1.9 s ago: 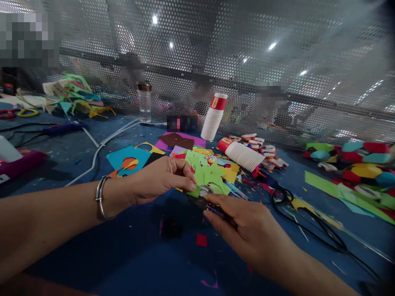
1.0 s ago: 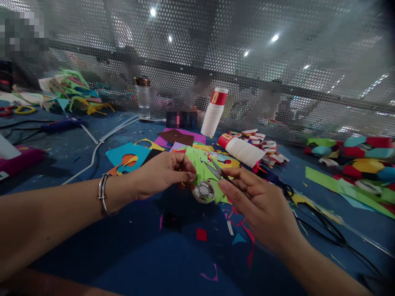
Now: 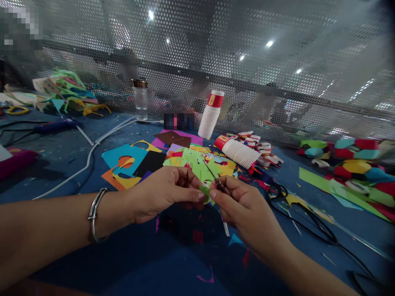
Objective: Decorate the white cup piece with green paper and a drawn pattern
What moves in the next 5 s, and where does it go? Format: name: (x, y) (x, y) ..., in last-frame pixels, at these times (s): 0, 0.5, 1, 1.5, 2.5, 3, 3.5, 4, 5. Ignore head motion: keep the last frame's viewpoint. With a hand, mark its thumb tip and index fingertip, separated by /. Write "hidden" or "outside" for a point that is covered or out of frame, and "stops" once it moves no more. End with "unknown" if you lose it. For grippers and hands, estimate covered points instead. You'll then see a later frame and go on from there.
small metal thread snips: (217, 182) (205, 183) stops
small green paper piece: (207, 193) (198, 183) (198, 185) (199, 184) (200, 183) stops
left hand: (208, 197)/(200, 189) (199, 182)/(191, 181) (201, 186)/(193, 183) (201, 186)/(193, 182) (201, 186)/(194, 183) (201, 181)/(193, 178) (204, 185)/(195, 181) (201, 185)/(195, 181) (202, 179)/(194, 177)
right hand: (206, 189)/(210, 195) (208, 185)/(207, 200) (206, 188)/(205, 202) (207, 188)/(210, 207) (207, 188)/(215, 209) (207, 185)/(214, 205) (207, 188)/(215, 208) (207, 188)/(219, 210) (207, 187)/(213, 206)

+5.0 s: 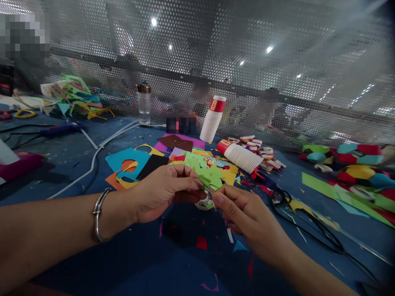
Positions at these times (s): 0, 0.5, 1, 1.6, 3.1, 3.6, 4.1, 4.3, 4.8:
left hand: (206, 185)/(199, 183) (208, 186)/(200, 186) (209, 188)/(202, 186) (209, 189)/(200, 184) (209, 185)/(201, 184) (207, 186)/(200, 184) (207, 185)/(197, 185) (206, 188)/(196, 174) (205, 191)/(206, 177)
right hand: (212, 192)/(218, 212) (212, 192)/(218, 212) (214, 193)/(220, 214) (213, 192)/(221, 214) (213, 192)/(222, 214) (215, 192)/(228, 216) stops

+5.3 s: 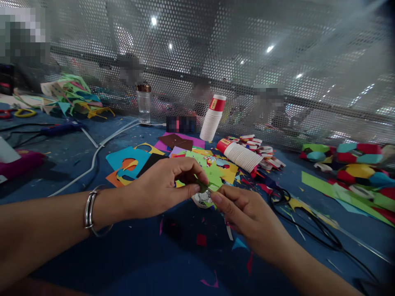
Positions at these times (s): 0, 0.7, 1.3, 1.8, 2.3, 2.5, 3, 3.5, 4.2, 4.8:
small green paper piece: (206, 186) (205, 185) (206, 185) (205, 186) (206, 186) (206, 185) (205, 187) (204, 188) (185, 185) (177, 201)
left hand: (198, 188)/(205, 184) (195, 183)/(206, 181) (199, 184)/(207, 179) (197, 186)/(208, 181) (199, 187)/(208, 181) (200, 186)/(209, 180) (200, 187)/(209, 181) (200, 190)/(209, 184) (182, 187)/(192, 184) (170, 202)/(186, 203)
right hand: (211, 192)/(227, 214) (210, 192)/(216, 212) (211, 193)/(218, 214) (210, 192)/(218, 213) (211, 192)/(223, 214) (211, 192)/(225, 214) (211, 192)/(221, 214) (209, 194)/(220, 215) (215, 190)/(228, 212) (214, 192)/(231, 212)

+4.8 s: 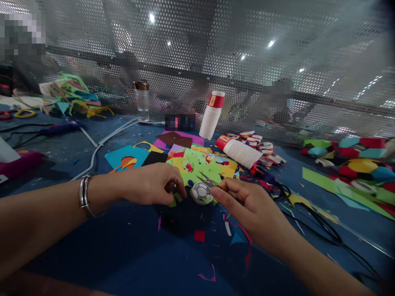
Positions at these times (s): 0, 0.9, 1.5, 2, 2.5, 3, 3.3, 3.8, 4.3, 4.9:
small green paper piece: (175, 198) (202, 191) (206, 191) (205, 187) (201, 180) stops
left hand: (168, 199)/(184, 200) (200, 191)/(194, 175) (208, 199)/(202, 193) (204, 189)/(199, 184) (202, 181)/(194, 175) (200, 177)/(190, 162) (203, 180)/(192, 166) (200, 180)/(188, 165) (201, 182)/(190, 168) (201, 184)/(188, 169)
right hand: (210, 188)/(228, 208) (204, 190)/(208, 196) (208, 192)/(211, 198) (208, 189)/(211, 195) (208, 186)/(209, 197) (208, 184)/(209, 198) (207, 187)/(208, 199) (208, 189)/(208, 201) (208, 188)/(209, 203) (209, 190)/(215, 209)

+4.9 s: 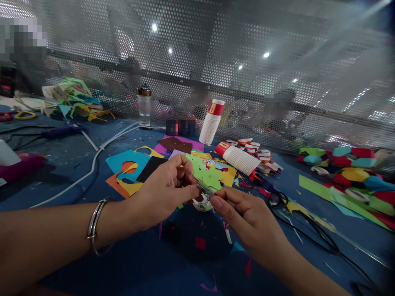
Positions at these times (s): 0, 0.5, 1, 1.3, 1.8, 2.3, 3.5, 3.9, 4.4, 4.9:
left hand: (203, 192)/(191, 176) (203, 192)/(191, 176) (205, 192)/(189, 174) (203, 193)/(184, 174) (201, 192)/(183, 173) (211, 195)/(184, 174) (211, 192)/(188, 172) (205, 188)/(181, 172) (211, 191)/(185, 172) (215, 191)/(186, 171)

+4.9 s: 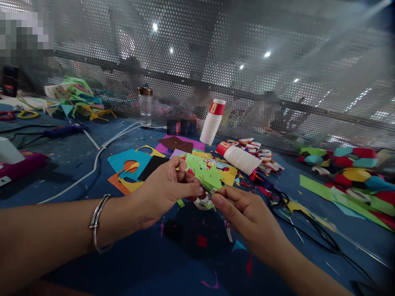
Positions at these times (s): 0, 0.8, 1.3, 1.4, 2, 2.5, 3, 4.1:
left hand: (217, 189)/(188, 170) (209, 190)/(186, 174) (207, 190)/(185, 173) (207, 191)/(185, 173) (211, 191)/(185, 172) (209, 190)/(188, 172) (211, 187)/(184, 172) (212, 186)/(185, 173)

